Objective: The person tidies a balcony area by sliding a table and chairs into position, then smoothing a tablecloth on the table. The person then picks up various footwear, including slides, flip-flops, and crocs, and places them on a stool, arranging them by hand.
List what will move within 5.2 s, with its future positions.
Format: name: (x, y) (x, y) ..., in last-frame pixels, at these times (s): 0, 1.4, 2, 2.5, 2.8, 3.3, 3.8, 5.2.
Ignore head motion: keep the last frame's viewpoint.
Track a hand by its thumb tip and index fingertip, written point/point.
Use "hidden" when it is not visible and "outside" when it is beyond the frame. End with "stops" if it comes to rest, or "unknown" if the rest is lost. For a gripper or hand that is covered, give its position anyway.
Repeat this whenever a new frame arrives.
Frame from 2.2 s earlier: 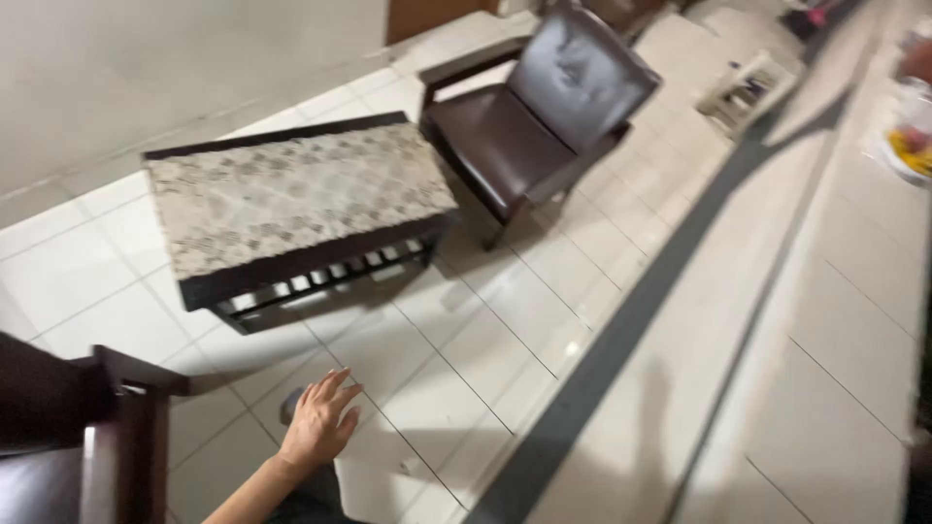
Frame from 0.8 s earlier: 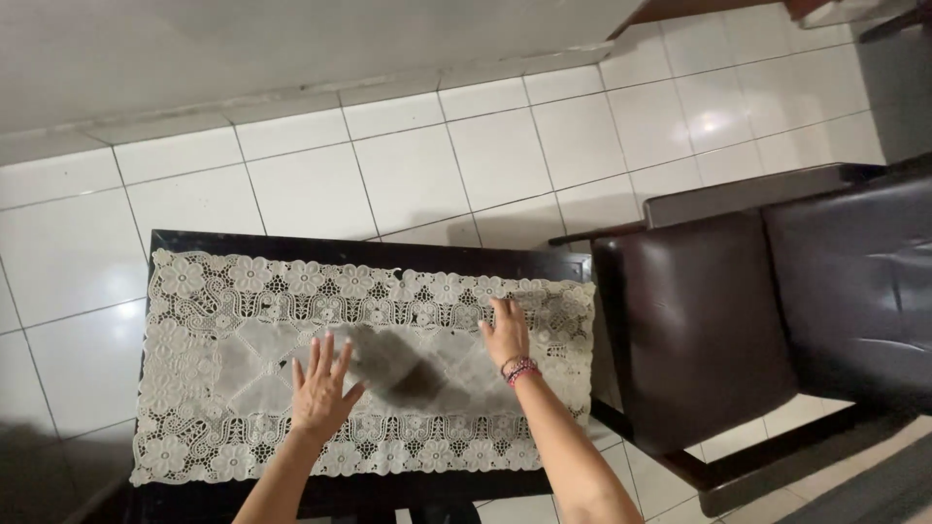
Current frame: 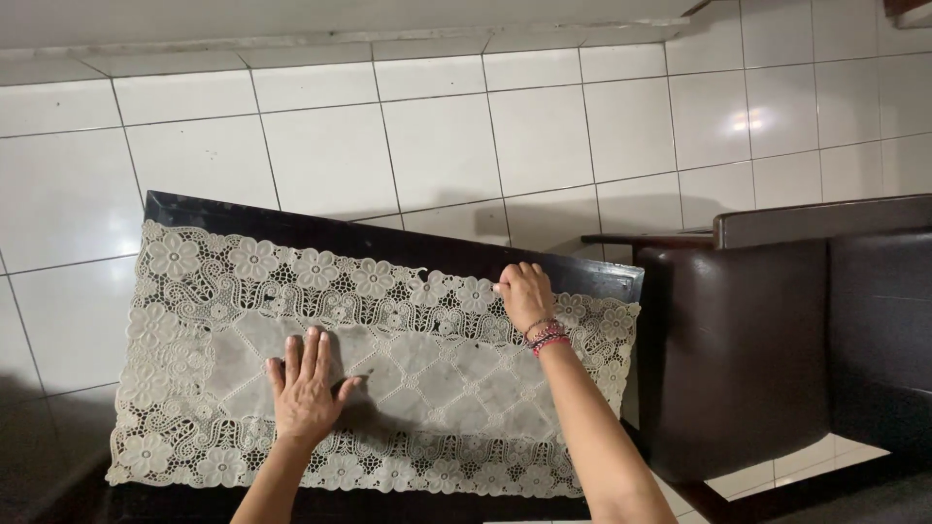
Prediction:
left hand: (358, 378)/(322, 332) (400, 274)/(386, 227) (402, 234)/(387, 211) (411, 231)/(387, 223) (408, 230)/(383, 222) (407, 229)/(383, 225) (402, 222)/(382, 221) (393, 227)/(376, 204)
right hand: (496, 285)/(506, 283) (476, 237)/(496, 245) (481, 233)/(496, 237) (487, 232)/(497, 238) (481, 233)/(491, 240) (472, 242)/(484, 242) (472, 241)/(485, 237) (468, 235)/(482, 234)

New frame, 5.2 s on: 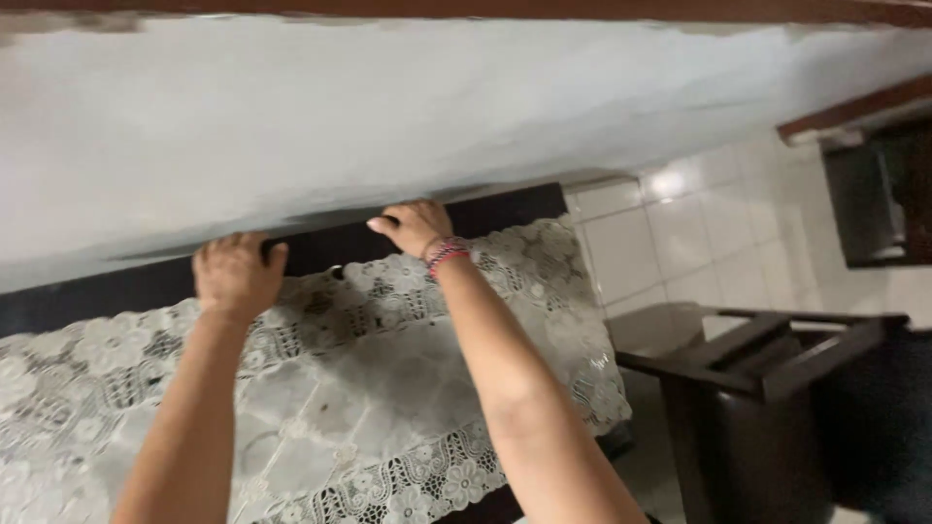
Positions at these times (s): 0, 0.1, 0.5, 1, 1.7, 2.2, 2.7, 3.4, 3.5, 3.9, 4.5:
dark wooden table with lace cloth: (313, 408) (319, 397) (331, 386) (309, 395) (325, 377) (348, 398) stops
left hand: (283, 246)/(255, 234) (279, 245)/(253, 233) (281, 246)/(254, 238) (290, 255)/(266, 230) (305, 280)/(273, 238) (304, 272)/(274, 233) (300, 296)/(286, 268) (290, 348)/(263, 296) (241, 363)/(211, 313) (81, 363)/outside (251, 383)/(200, 336)
right hand: (368, 221)/(385, 218) (366, 220)/(383, 217) (368, 218)/(384, 214) (376, 219)/(390, 214) (403, 256)/(404, 220) (403, 254)/(404, 217) (400, 253)/(401, 216) (398, 257)/(398, 220) (397, 257)/(397, 221) (396, 257)/(395, 220) (400, 374)/(402, 322)

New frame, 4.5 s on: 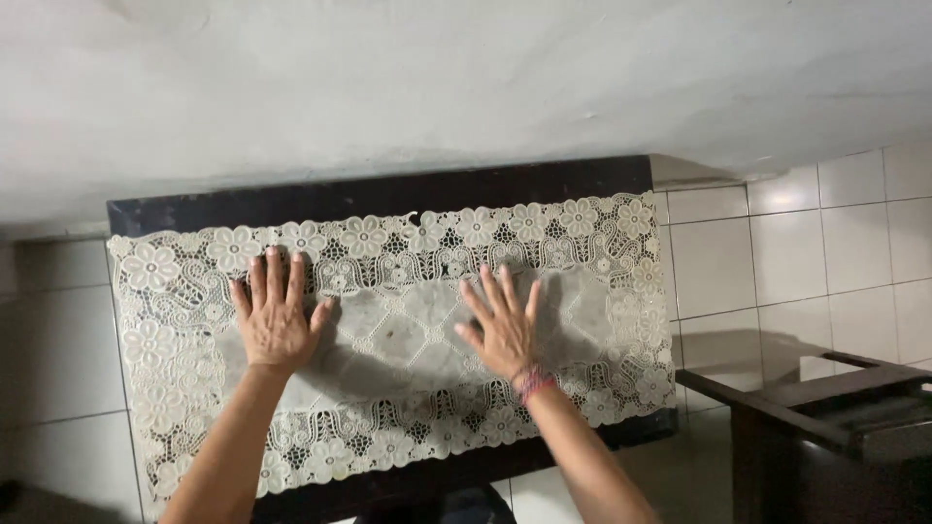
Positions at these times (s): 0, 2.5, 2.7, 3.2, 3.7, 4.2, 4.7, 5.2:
right hand: (455, 324)/(463, 278) outside outside outside outside outside unknown

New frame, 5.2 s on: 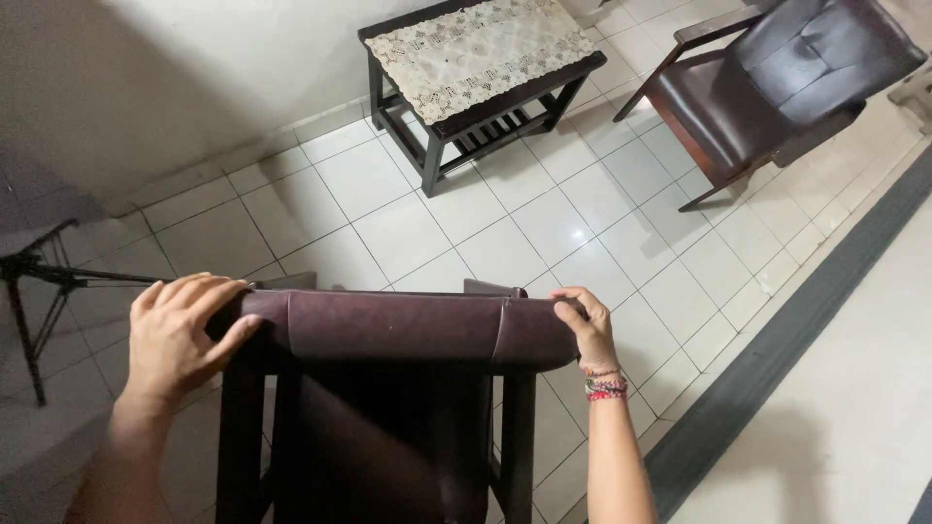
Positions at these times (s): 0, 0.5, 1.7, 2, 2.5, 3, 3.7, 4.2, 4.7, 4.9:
brown leather armchair with torn seat: (382, 393) (379, 385) (402, 344) (408, 321) (400, 284) (333, 238) (245, 199) (257, 151) (304, 131) (305, 119)
left hand: (260, 317)/(240, 282) (210, 284)/(210, 267) (298, 205)/(299, 203) (308, 184)/(314, 185) (271, 179)/(282, 178) (120, 218)/(129, 214) (11, 248)/(24, 243) (15, 187)/(35, 187) (68, 179)/(85, 181) (68, 156)/(85, 159)
right hand: (557, 305)/(554, 298) (569, 295)/(559, 294) (690, 368)/(644, 350) (684, 346)/(629, 326) (679, 312)/(618, 302) (597, 193)/(532, 204) (471, 53)/(418, 94) outside/(375, 21) outside/(369, 8) outside/(367, 2)

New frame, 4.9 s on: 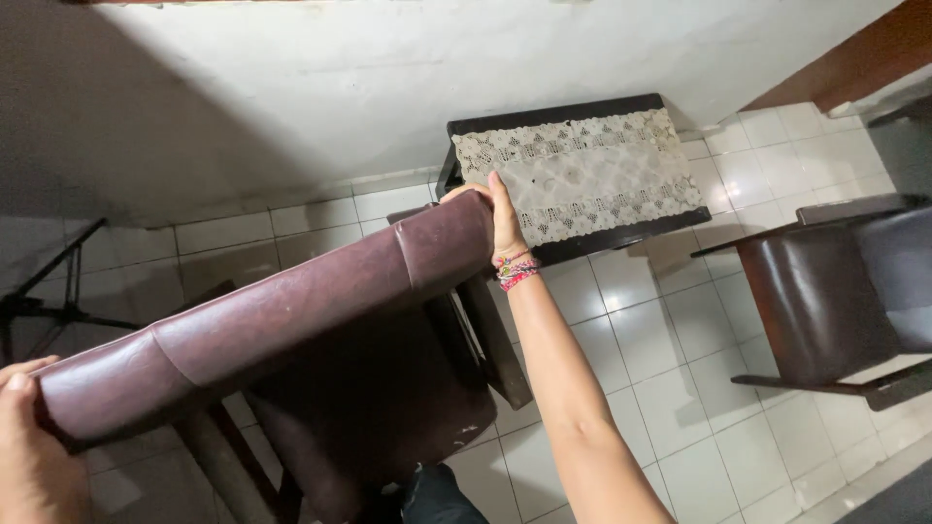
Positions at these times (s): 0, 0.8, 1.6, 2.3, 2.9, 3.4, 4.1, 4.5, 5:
brown leather armchair with torn seat: (328, 357) (332, 339) (374, 290) (368, 263) (347, 244) (344, 228) (335, 216) (332, 207) (331, 200)
left hand: (23, 385)/(49, 373) (57, 345)/(63, 337) (145, 208)/(154, 202) (159, 147)/(167, 146) (140, 111)/(145, 110) (151, 78)/(158, 81) (306, 124)/(265, 72) (300, 118)/(260, 67) (301, 110)/(264, 51)
right hand: (496, 172)/(450, 202) (502, 162)/(462, 187) (560, 157)/(522, 169) (541, 119)/(512, 131) (490, 75)/(477, 85) (456, 66)/(463, 73) (369, 87)/(392, 62) (365, 62)/(386, 50) (367, 61)/(386, 47)

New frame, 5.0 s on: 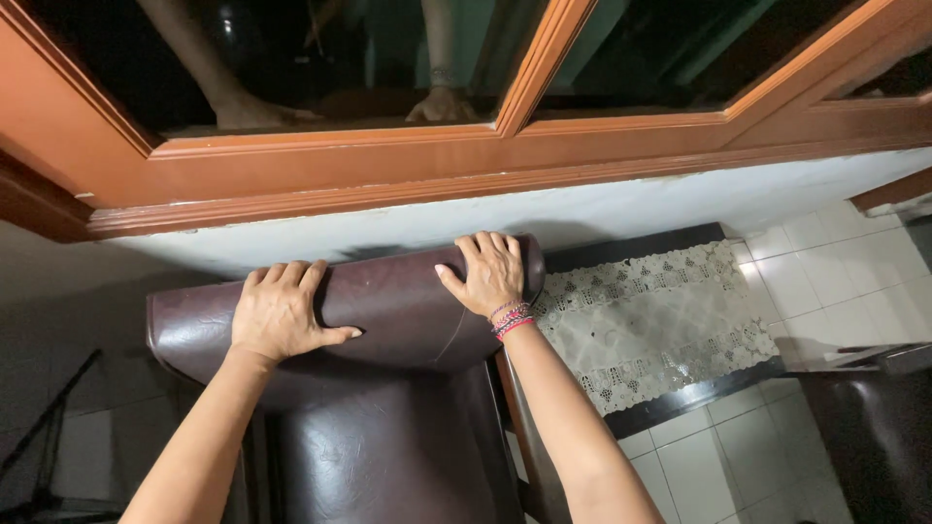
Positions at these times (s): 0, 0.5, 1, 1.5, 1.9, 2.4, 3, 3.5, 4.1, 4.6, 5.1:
brown leather armchair with torn seat: (371, 386) (371, 375) (386, 399) (382, 400) (383, 379) (382, 330) (340, 338) (340, 338) (340, 338) (340, 338) hidden
left hand: (356, 335)/(316, 261) (357, 334)/(317, 259) (350, 353)/(304, 284) (347, 349)/(299, 276) (340, 316)/(298, 248) (346, 301)/(308, 238) (325, 301)/(306, 246) (394, 507)/(386, 452) outside outside outside
right hand: (438, 267)/(460, 247) (437, 265)/(461, 242) (442, 278)/(466, 258) (444, 273)/(468, 255) (432, 244)/(458, 231) (433, 238)/(455, 215) (420, 310)/(446, 269) outside outside outside outside

